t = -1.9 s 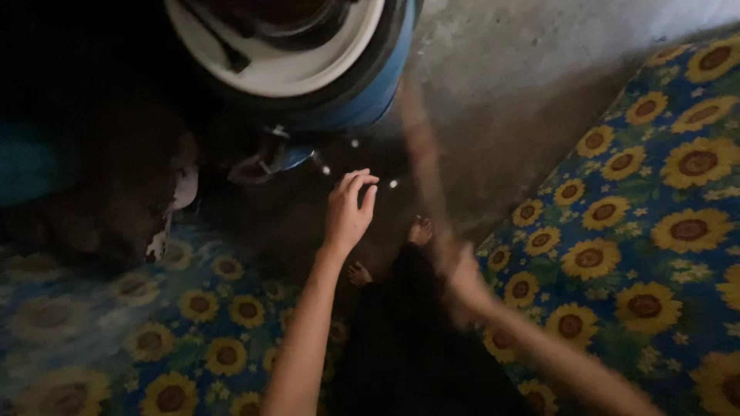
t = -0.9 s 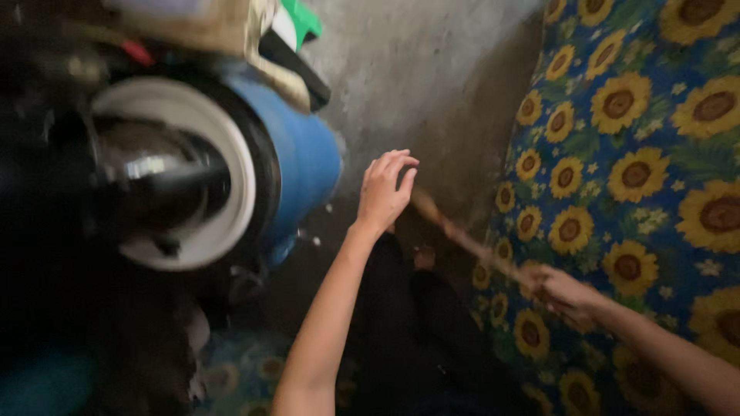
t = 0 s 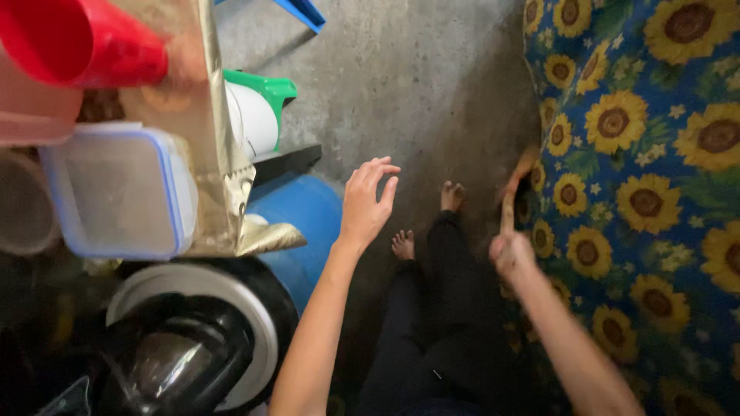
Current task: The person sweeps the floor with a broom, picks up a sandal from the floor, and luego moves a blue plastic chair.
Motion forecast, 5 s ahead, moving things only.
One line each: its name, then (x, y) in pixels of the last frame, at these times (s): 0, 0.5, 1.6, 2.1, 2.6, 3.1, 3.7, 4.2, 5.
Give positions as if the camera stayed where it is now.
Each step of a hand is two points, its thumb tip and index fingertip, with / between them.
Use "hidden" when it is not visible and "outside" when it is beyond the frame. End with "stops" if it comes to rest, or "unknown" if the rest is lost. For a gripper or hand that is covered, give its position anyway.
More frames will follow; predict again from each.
straw broom with wooden handle: (511, 194) (514, 136) (490, 120) (329, 190) (376, 175) (411, 126) (415, 210) (476, 180) (522, 60)
left hand: (393, 181)/(393, 173) (390, 238)/(390, 230) (320, 217)/(317, 204) (271, 221)/(269, 219) (282, 221)/(273, 217) (288, 223)/(279, 210) (286, 227)/(275, 216) (302, 215)/(295, 204) outside
right hand: (500, 238)/(510, 234) (543, 145)/(537, 148) (517, 181)/(517, 162) (381, 230)/(375, 217) (415, 243)/(411, 233) (446, 183)/(442, 175) (470, 246)/(463, 239) (551, 249)/(545, 235) (557, 150)/(558, 138)

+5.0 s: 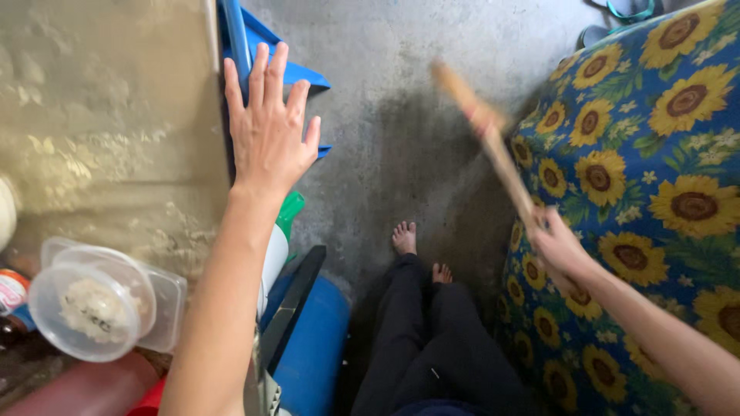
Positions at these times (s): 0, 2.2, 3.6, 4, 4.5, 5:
straw broom with wooden handle: (495, 148) (415, 84) (385, 106) (443, 7) (355, 4) (398, 111)
left hand: (316, 120)/(299, 86) (292, 48)/(288, 29) (265, 86)/(285, 74) (260, 70)/(280, 52) (262, 62)/(278, 42) (284, 56)/(274, 31)
right hand: (535, 233)/(536, 217) (486, 112)/(477, 115) (464, 122)/(451, 126) (469, 88)/(469, 71) (408, 28)/(404, 30) (496, 153)/(484, 141)

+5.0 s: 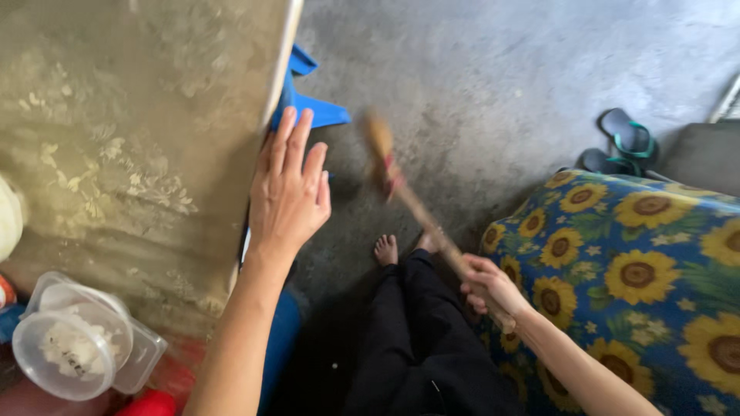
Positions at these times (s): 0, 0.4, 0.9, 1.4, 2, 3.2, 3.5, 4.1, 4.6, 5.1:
straw broom with wooden handle: (407, 196) (553, 134) (374, 136) (435, 42) (376, 30) (554, 100) (547, 93) outside outside (648, 17)
left hand: (323, 173)/(320, 151) (324, 175)/(318, 148) (354, 65)/(356, 40) outside outside outside outside outside outside outside
right hand: (478, 270)/(472, 251) (572, 189)/(569, 191) (416, 188)/(412, 176) (466, 147)/(472, 126) (392, 35)/(377, 38) (578, 201)/(568, 187) (577, 156)/(569, 147) (535, 22)/(524, 14) outside (681, 88)/(667, 85)

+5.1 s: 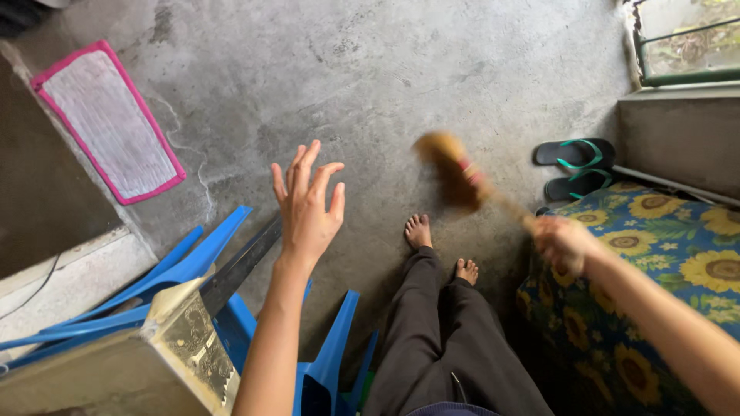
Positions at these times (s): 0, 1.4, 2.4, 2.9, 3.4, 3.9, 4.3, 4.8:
straw broom with wooden handle: (480, 185) outside (595, 89) outside outside (402, 40) outside outside
left hand: (341, 187)/(340, 169) (423, 100)/(420, 78) outside outside outside outside outside outside
right hand: (540, 235)/(532, 224) (665, 74)/(666, 70) (681, 154)/(665, 144) (572, 94)/(573, 79) outside (464, 57)/(450, 54) outside outside

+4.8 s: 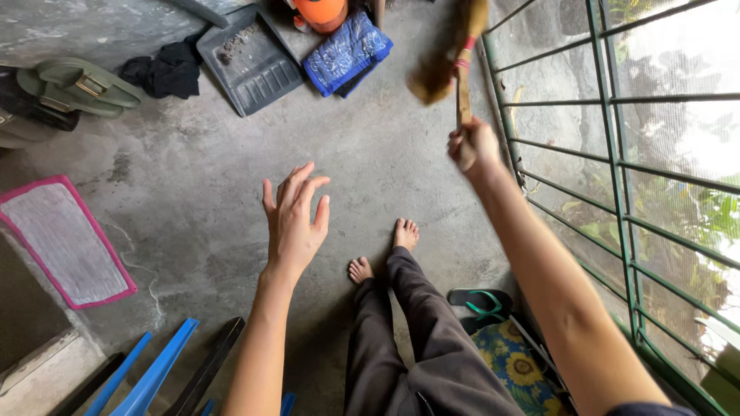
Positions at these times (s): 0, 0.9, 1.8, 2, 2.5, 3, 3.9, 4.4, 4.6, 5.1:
straw broom with wooden handle: (462, 72) (486, 91) (396, 203) (278, 259) (496, 248) (495, 282) outside (467, 376) (469, 394) (474, 403)
left hand: (326, 200)/(325, 181) (322, 207)/(320, 188) (285, 244)/(287, 228) (263, 247)/(267, 231) (319, 263)/(328, 249) (406, 320)/(419, 310) (438, 383)/(446, 377) (445, 388)/(453, 382) (446, 386)/(453, 380) (446, 372)/(450, 367)
right hand: (467, 120)/(468, 113) (490, 129)/(490, 130) (380, 281)/(395, 263) (302, 287)/(303, 270) (464, 308)/(478, 295) (464, 328)/(472, 319) outside outside/(429, 408) outside outside

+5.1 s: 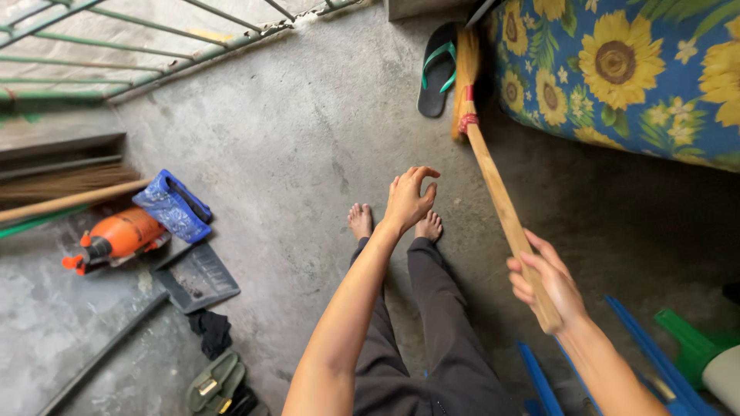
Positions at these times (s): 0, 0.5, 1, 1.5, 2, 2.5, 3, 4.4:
straw broom with wooden handle: (483, 156) (525, 227) (500, 188) (518, 185) (515, 179) (520, 186) (531, 218) (445, 98)
pair of black flip-flops with green straps: (449, 69) (449, 69) (449, 69) (449, 69) (456, 65) (451, 60) (421, 53) (257, 174)
left hand: (433, 186)/(435, 175) (409, 159)/(412, 151) (492, 30)/(493, 2) (454, 77)/(453, 69) (472, 70)/(465, 49) (466, 46)/(462, 36) (439, 49)/(441, 46) (256, 162)/(256, 151)
right hand: (525, 256)/(520, 231) (505, 240)/(507, 246) (458, 175)/(471, 167) (459, 160)/(468, 155) (462, 171)/(467, 166) (461, 178)/(468, 171) (474, 231)/(500, 231) (426, 160)/(449, 140)

